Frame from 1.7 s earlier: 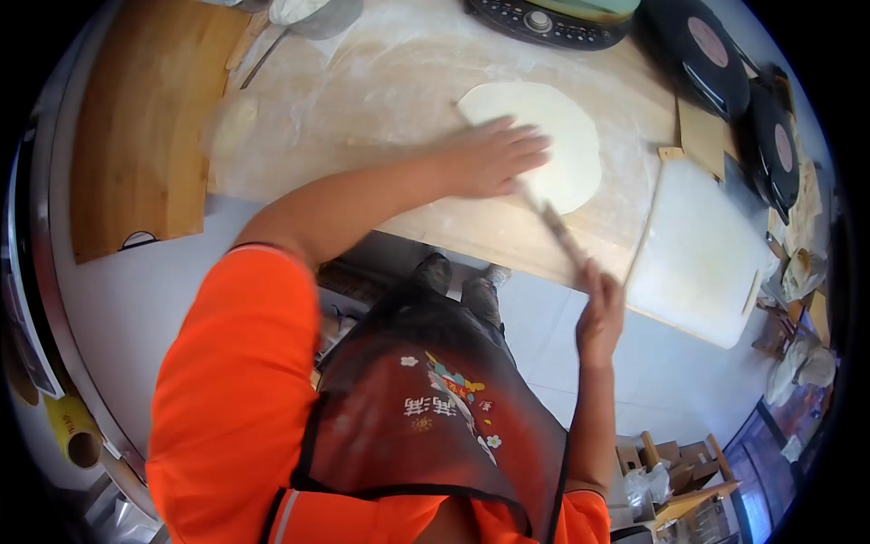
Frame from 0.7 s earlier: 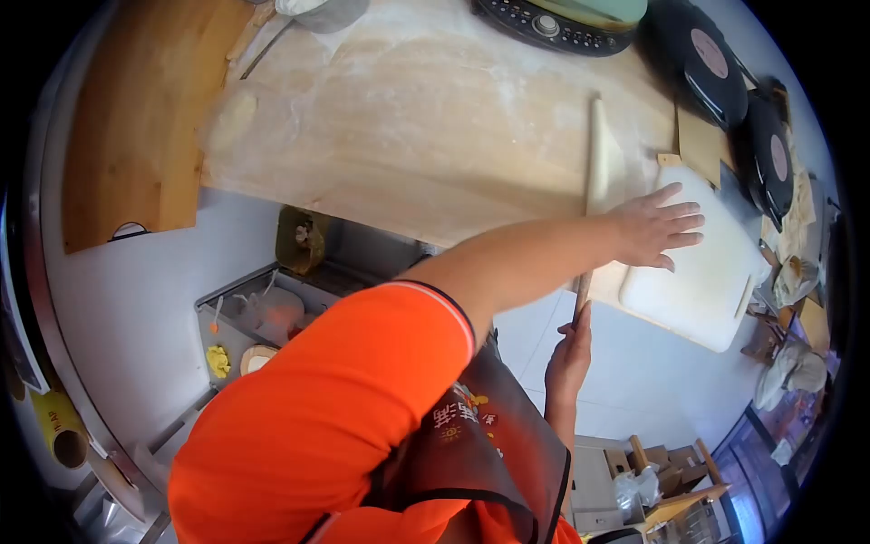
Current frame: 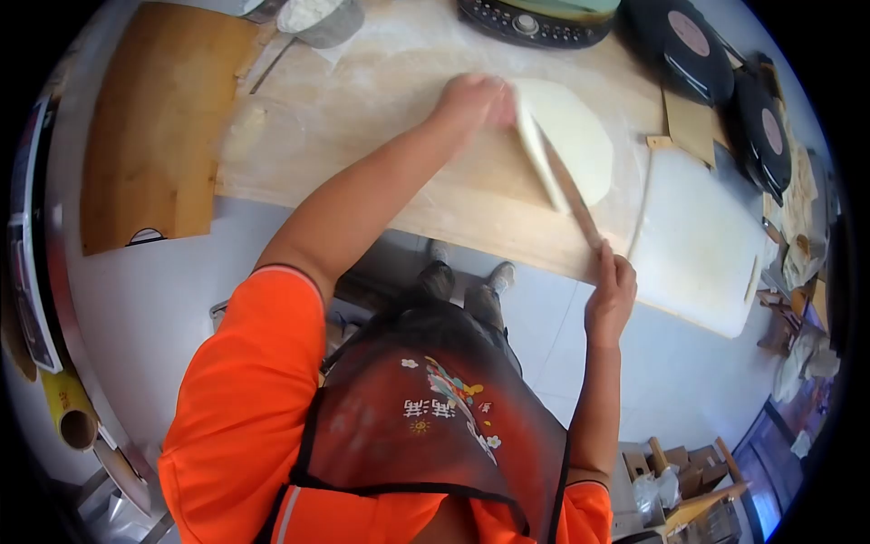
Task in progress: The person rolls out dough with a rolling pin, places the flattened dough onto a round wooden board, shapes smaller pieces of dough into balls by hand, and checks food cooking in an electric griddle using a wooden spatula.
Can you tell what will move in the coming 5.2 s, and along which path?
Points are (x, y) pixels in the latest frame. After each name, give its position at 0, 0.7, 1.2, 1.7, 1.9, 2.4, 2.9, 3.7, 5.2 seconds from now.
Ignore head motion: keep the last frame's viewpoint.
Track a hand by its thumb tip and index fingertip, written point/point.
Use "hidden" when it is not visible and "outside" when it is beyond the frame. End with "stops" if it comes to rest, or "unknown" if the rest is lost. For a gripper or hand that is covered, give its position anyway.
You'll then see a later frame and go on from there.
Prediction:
tapered wooden rolling pin: (560, 174) (545, 166) (556, 182) (453, 166) (520, 156) (476, 214) (447, 186) (488, 150) (565, 182)
thin round dough sheet: (561, 143) (551, 142) (547, 147) (506, 144) (506, 144) (483, 153) (464, 151) (517, 139) (583, 136)
left hand: (515, 96)/(515, 98) (565, 112)/(569, 88) (641, 213)/(669, 184) (424, 124)/(436, 137) (447, 136)/(451, 149) (446, 236)/(469, 199) (462, 220)/(488, 185) (457, 139)/(458, 154) (628, 215)/(651, 187)
right hand: (608, 277)/(606, 241) (601, 267)/(595, 224) (571, 316)/(580, 279) (477, 266)/(483, 228) (580, 250)/(576, 219) (562, 303)/(549, 270) (492, 295)/(492, 252) (535, 246)/(534, 219) (542, 304)/(562, 270)

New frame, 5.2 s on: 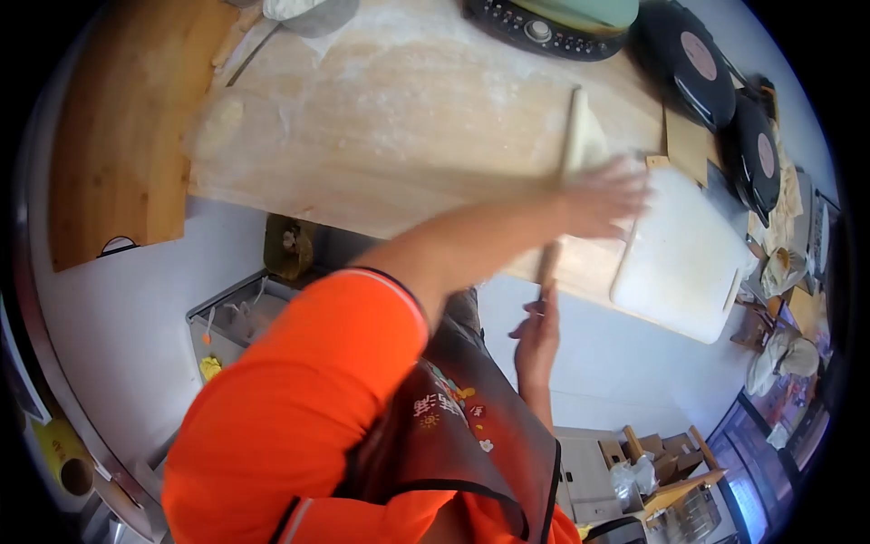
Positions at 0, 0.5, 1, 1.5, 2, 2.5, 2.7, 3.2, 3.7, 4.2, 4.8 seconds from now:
tapered wooden rolling pin: (563, 197) (528, 156) (492, 213) (452, 193) (536, 195) (568, 227) (600, 303) (594, 295) (529, 172) (575, 146) (520, 199)
thin round dough sheet: (585, 152) (527, 148) (513, 150) (474, 159) (570, 152) (521, 150) (522, 153) (523, 150) (510, 144) (554, 91) (508, 153)
left hand: (622, 234)/(648, 208) (469, 153)/(468, 168) (473, 227)/(498, 193) (448, 225)/(484, 192) (565, 222)/(579, 182) (447, 173)/(445, 168) (514, 211)/(520, 200) (563, 230)/(561, 228) (444, 225)/(442, 196) unknown
right hand: (533, 317)/(554, 284) (579, 261)/(581, 229) (578, 307)/(568, 278) (493, 301)/(497, 266) (517, 316)/(535, 283) (577, 337)/(584, 317) (593, 397)/(599, 384) (611, 383)/(612, 370) (589, 281)/(579, 277) (627, 263)/(625, 254) (593, 266)/(600, 269)

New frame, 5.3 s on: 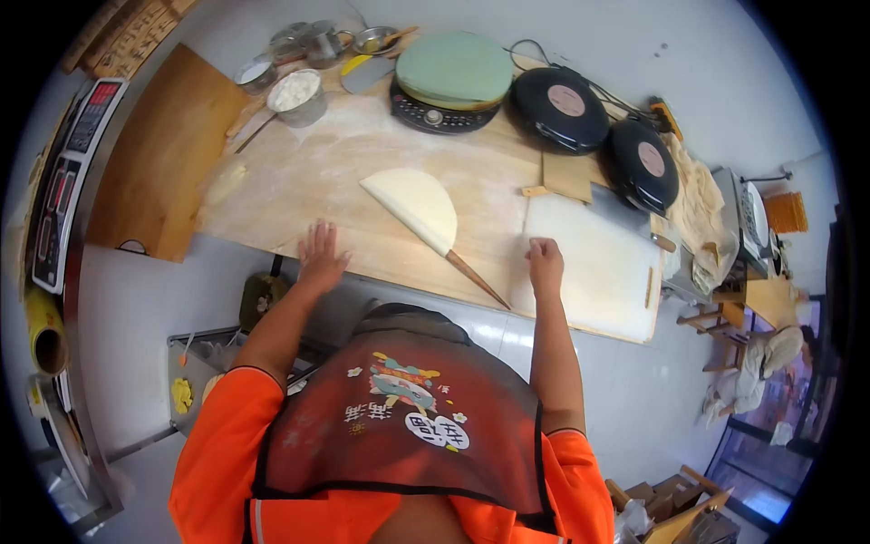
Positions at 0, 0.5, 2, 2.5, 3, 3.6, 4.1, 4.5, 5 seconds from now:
green electric griddle lid: (454, 68) (454, 68) (454, 53) (442, 66) (449, 67) (449, 67) (453, 64) (472, 11) (480, 1)
wooden spatula: (533, 192) (533, 192) (533, 192) (533, 192) (549, 195) (572, 201) (534, 155) (517, 119) (498, 89)
left hand: (348, 256)/(331, 225) (348, 256)/(331, 226) (340, 241)/(325, 213) (341, 241)/(327, 211) (347, 245)/(333, 213) (390, 112)/(393, 83) (413, 87)/(420, 78) outside outside
right hand: (534, 238)/(531, 246) (528, 231)/(530, 249) (468, 51)/(475, 50) (454, 95)/(461, 91) (515, 192)/(534, 184) (576, 220)/(585, 211) (544, 192)/(544, 181) (525, 151)/(524, 147) (495, 115)/(503, 106)

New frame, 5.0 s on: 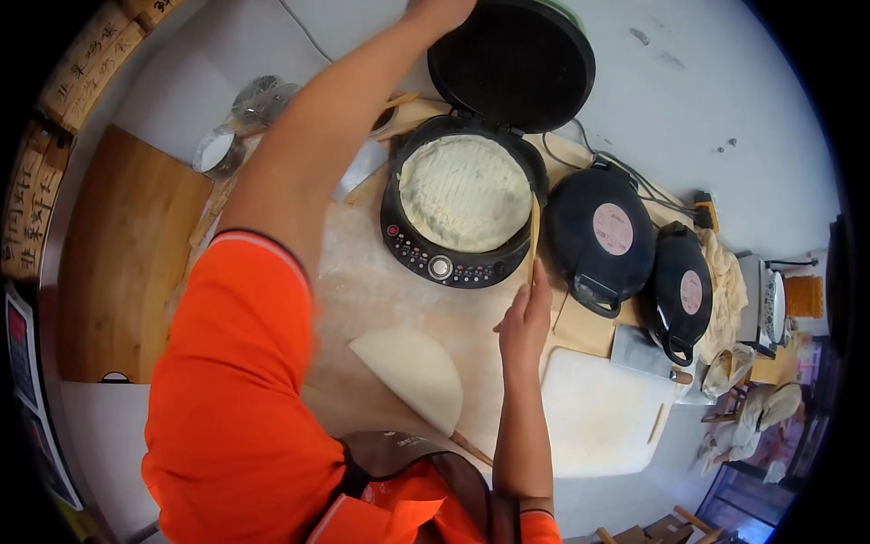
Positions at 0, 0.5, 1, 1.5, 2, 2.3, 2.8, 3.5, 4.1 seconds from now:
green electric griddle lid: (513, 63) (509, 64) (509, 64) (509, 64) (509, 64) (511, 63) (512, 60) (469, 178) (463, 186)
wooden spatula: (534, 241) (511, 226) (524, 222) (522, 209) (475, 241) (502, 247) (536, 351) (554, 354) (548, 373)
left hand: outside (439, 208)/(436, 195) (465, 192)/(461, 174) (462, 238)/(442, 235) outside outside outside/(476, 6) (402, 226)/(410, 215) (364, 504)/(369, 502)
right hand: (525, 287)/(537, 264) (493, 259)/(508, 231) (521, 271)/(529, 236) (529, 255)/(529, 227) (509, 295)/(489, 259) (531, 314)/(520, 276) (543, 415)/(547, 386) (551, 413)/(558, 388) (441, 459)/(463, 456)

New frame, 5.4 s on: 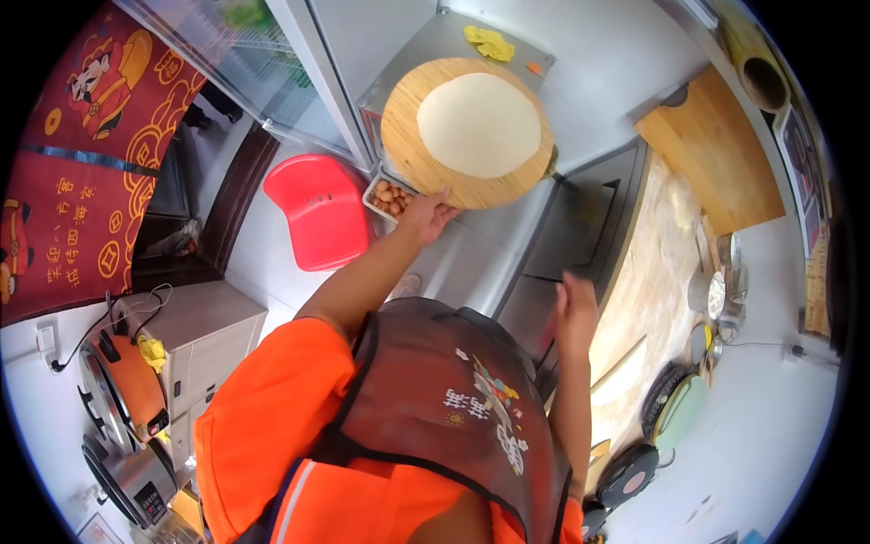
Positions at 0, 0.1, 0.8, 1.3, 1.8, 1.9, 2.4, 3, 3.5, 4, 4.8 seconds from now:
round wooden board: (468, 133) (471, 136) (440, 146) (409, 141) (432, 137) (430, 136) (462, 145) (620, 329) (558, 463) (548, 497) (548, 497)
flat round dough sheet: (478, 125) (485, 128) (454, 136) (421, 128) (446, 127) (444, 126) (474, 138) (626, 338) (554, 473) (541, 503) (541, 503)
left hand: (444, 185)/(450, 179) (446, 194)/(452, 188) (412, 217)/(421, 208) (388, 207)/(398, 201) (402, 209)/(407, 196) (401, 205)/(405, 194) (414, 206)/(421, 199) (568, 312)/(571, 312) (576, 417)/(572, 410) (483, 261)/(478, 260) (403, 260)/(397, 257)
right hand: (561, 287)/(567, 275) (553, 261)/(562, 246) (496, 213)/(500, 212) (475, 202)/(478, 198) (487, 195)/(491, 192) (514, 194)/(517, 198) (579, 201)/(579, 199) (596, 420)/(597, 406) (506, 502)/(511, 496) (483, 543)/(472, 529) (590, 310)/(592, 311)

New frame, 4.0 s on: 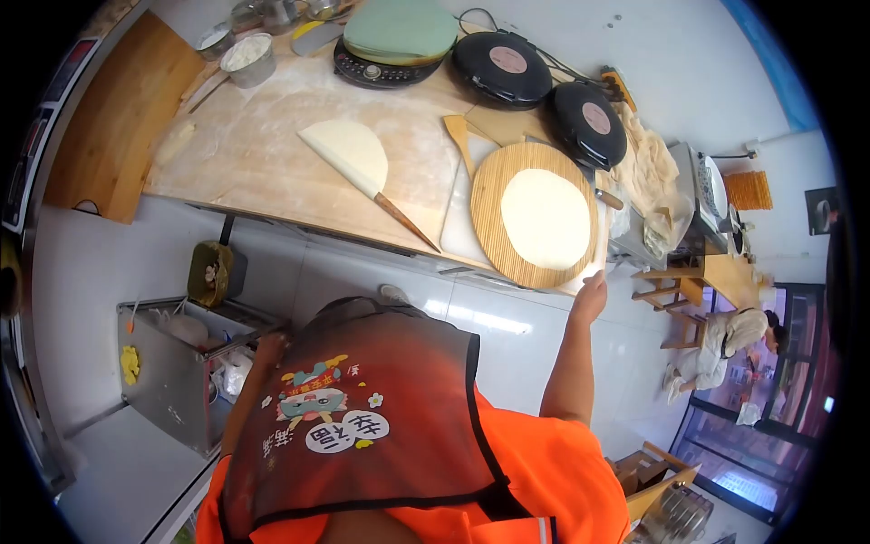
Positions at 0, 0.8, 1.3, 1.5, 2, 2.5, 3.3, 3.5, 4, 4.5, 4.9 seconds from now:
left hand: (281, 335)/(285, 336) (305, 399)/(308, 400) (393, 428)/(403, 427) (402, 411)/(414, 410) (383, 419)/(394, 417) (377, 417)/(387, 417) (371, 405)/(378, 408) (364, 399)/(371, 405) (362, 401)/(366, 406) (218, 306)/(211, 302) (204, 140)/(205, 131)
right hand: (602, 270)/(585, 282) (277, 230)/(280, 225) (298, 273)/(297, 259) (303, 277)/(302, 264) (311, 267)/(308, 255) (315, 262)/(313, 251) (323, 252)/(324, 247) (323, 253)/(323, 250) (323, 252)/(322, 254) (291, 237)/(266, 222) (285, 215)/(269, 194)

